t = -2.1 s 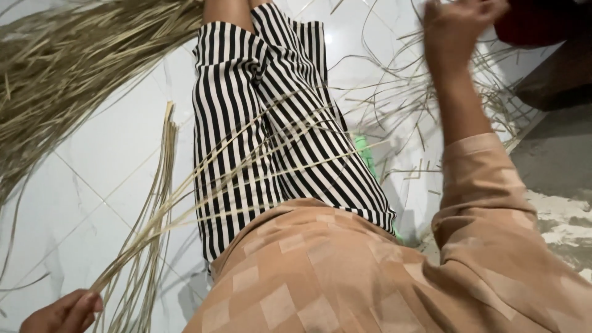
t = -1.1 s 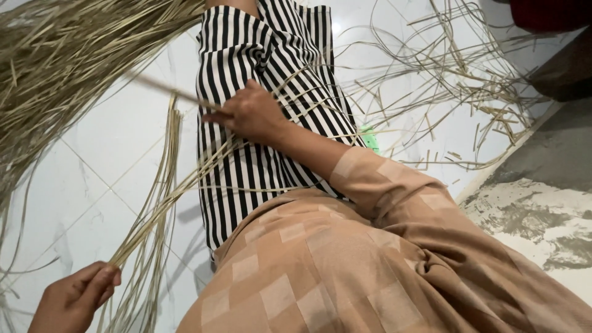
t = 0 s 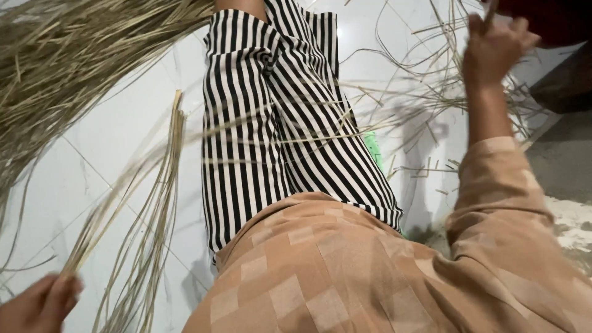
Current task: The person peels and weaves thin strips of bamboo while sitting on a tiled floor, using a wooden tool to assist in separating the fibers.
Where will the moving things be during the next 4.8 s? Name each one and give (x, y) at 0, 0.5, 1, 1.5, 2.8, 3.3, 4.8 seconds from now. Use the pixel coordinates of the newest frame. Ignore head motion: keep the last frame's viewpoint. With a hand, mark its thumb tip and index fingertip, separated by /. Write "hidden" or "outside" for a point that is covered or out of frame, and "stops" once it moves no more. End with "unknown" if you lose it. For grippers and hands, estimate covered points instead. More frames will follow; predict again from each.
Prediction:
flat wooden scraping tool: (490, 13) (171, 173) (377, 1) (198, 163) (307, 54) (185, 192) (291, 79)
small bunch of thin bamboo strips: (199, 139) (269, 95) (269, 123) (293, 113) (286, 128) (275, 108) (269, 119)
left hand: (67, 272)/(82, 281) (235, 197)/(233, 201) (206, 223)/(210, 243) (233, 208)/(241, 214) (232, 218)/(234, 237) (233, 209)/(246, 198) (220, 211)/(222, 232)
right hand: (472, 8)/(471, 30) (213, 184)/(232, 169) outside/(373, 24) (227, 186)/(223, 177) (296, 47)/(303, 59) (222, 201)/(230, 185) (283, 74)/(276, 52)

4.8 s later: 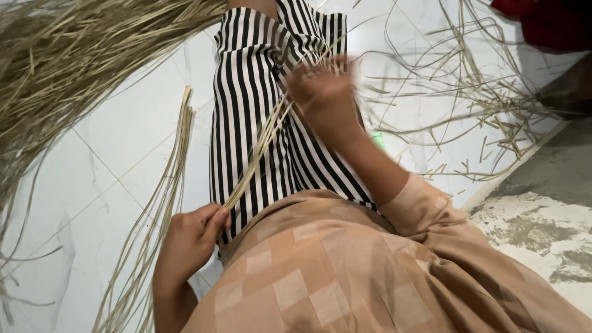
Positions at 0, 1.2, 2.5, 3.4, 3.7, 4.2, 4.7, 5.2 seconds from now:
flat wooden scraping tool: (298, 81) (229, 131) (405, 5) (376, 9) (207, 108) (223, 101) (225, 127) (233, 126)
small bunch of thin bamboo strips: (276, 120) (292, 96) (288, 128) (273, 92) (292, 79) (297, 76) (296, 90) (301, 84)
left hand: (224, 210)/(225, 231) (237, 209)/(239, 223) (211, 220)/(214, 233) (211, 177)/(216, 175) (243, 157)/(241, 155) (232, 155)/(236, 144) (146, 153)/(173, 109) (241, 167)/(248, 157)
right hand: (291, 76)/(285, 54) (245, 144)/(251, 144) outside (358, 17)/(357, 48) (236, 142)/(244, 137) (243, 125)/(262, 129) (250, 133)/(251, 131) (263, 134)/(259, 129)

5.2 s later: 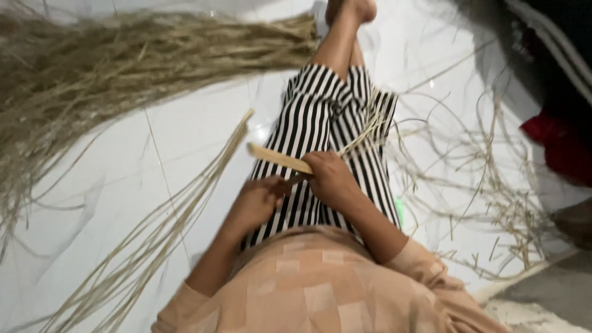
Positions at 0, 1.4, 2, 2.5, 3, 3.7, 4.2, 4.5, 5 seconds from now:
flat wooden scraping tool: (281, 160) (312, 161) (399, 129) (309, 161) (319, 161) (319, 174) (442, 92) (386, 127) (309, 178)
small bunch of thin bamboo strips: (353, 145) (365, 141) (353, 159) (364, 141) (374, 142) (378, 144) (376, 166) (363, 183) (372, 159)
left hand: (280, 197)/(287, 190) (308, 201)/(309, 204) (311, 205)/(311, 214) (312, 205)/(311, 214) (317, 205)/(312, 216) (325, 211)/(325, 215) (315, 215)/(319, 221) (331, 211)/(321, 222) (320, 215)/(315, 222)
right hand: (304, 175)/(302, 170) (304, 169)/(318, 181) (367, 131)/(366, 136) (306, 179)/(322, 189) (311, 173)/(322, 180) (321, 184)/(332, 195) (419, 112)/(416, 120) (367, 160)/(377, 164) (317, 194)/(322, 199)

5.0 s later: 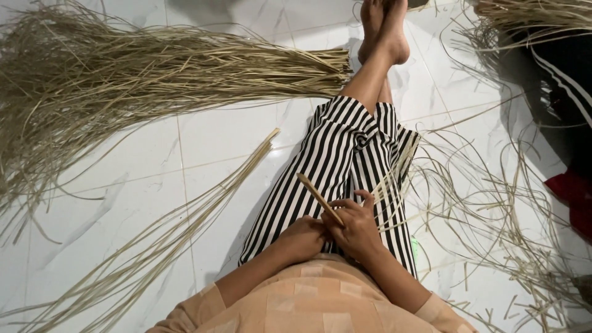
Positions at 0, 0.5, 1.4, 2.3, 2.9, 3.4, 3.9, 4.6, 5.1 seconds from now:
flat wooden scraping tool: (321, 200) (359, 188) (504, 124) (492, 121) (340, 145) (500, 129) (478, 127) (370, 132) (281, 161)
small bunch of thin bamboo strips: (385, 190) (388, 182) (372, 183) (371, 182) (333, 199) (346, 191) (321, 163) (328, 191) (367, 181)
left hand: (326, 238)/(320, 245) (328, 234)/(329, 236) (275, 216)/(282, 225) (271, 212)/(271, 223) (281, 221)/(279, 228) (197, 221)/(201, 225) (189, 215)/(189, 224) (204, 226)/(202, 231) (278, 224)/(283, 225)
right hand: (327, 217)/(330, 223) (337, 206)/(342, 215) (469, 144)/(452, 165) (454, 136)/(446, 163) (336, 167)/(342, 181) (474, 143)/(473, 156) (463, 144)/(447, 155) (364, 162)/(360, 163) (322, 185)/(328, 189)

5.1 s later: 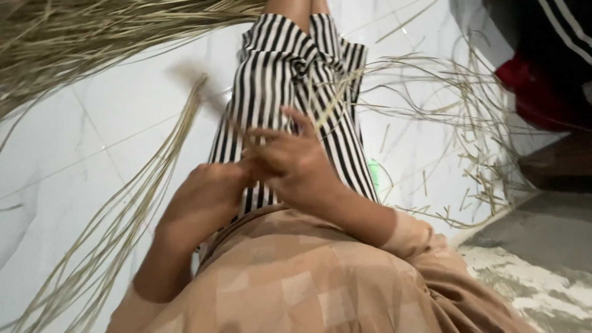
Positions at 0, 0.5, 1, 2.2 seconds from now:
flat wooden scraping tool: (217, 109) (469, 21) (174, 156) (438, 18)
small bunch of thin bamboo strips: (327, 111) (288, 112) (310, 110) (293, 88)
left hand: (239, 183)/(245, 183) (109, 183)/(119, 193) (225, 186)/(221, 195) (132, 155)/(125, 173)
right hand: (276, 128)/(285, 130) (441, 32)/(461, 40) (231, 161)/(232, 173) (410, 81)/(392, 74)

